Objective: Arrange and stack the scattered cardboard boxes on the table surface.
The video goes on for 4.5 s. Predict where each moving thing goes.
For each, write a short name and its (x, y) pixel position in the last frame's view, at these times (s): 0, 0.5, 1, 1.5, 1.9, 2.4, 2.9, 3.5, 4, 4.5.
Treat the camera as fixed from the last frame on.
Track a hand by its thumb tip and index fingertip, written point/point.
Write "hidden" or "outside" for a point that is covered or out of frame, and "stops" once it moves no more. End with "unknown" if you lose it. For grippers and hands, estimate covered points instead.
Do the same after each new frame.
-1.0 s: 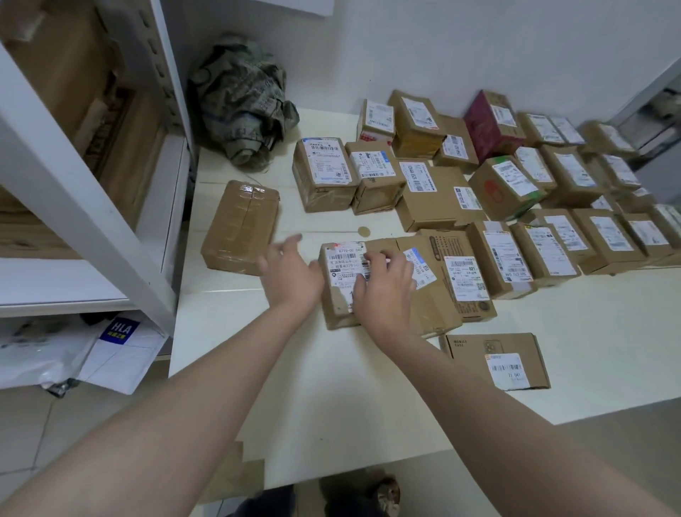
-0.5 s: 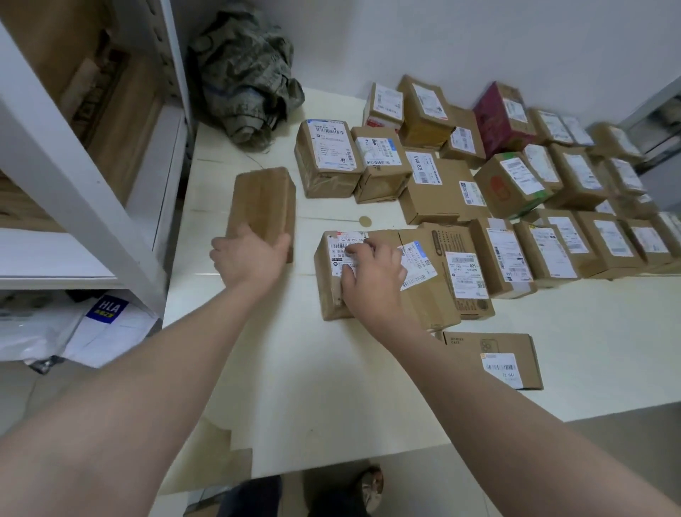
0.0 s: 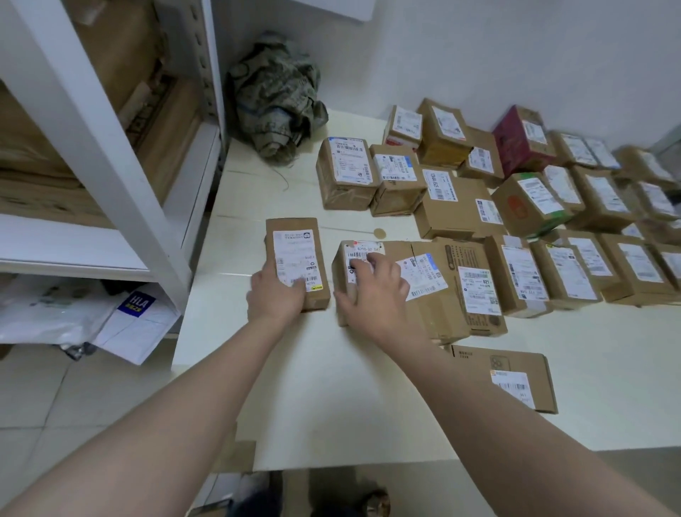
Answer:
narrow taped cardboard box with white label: (297, 261) (309, 269) stops
wide printed cardboard box with red-marked shipping label: hidden hidden outside outside outside outside outside (353, 445) (368, 375) (361, 359)
left hand: (298, 277)/(280, 255) (295, 304)/(261, 290) outside outside outside outside outside outside/(280, 475) (342, 390)/(293, 396) (286, 384)/(266, 373)
right hand: (338, 288)/(353, 260) (348, 318)/(348, 293) outside outside outside/(230, 495) outside outside (410, 421)/(399, 409) (437, 380)/(419, 358) (427, 360)/(415, 350)

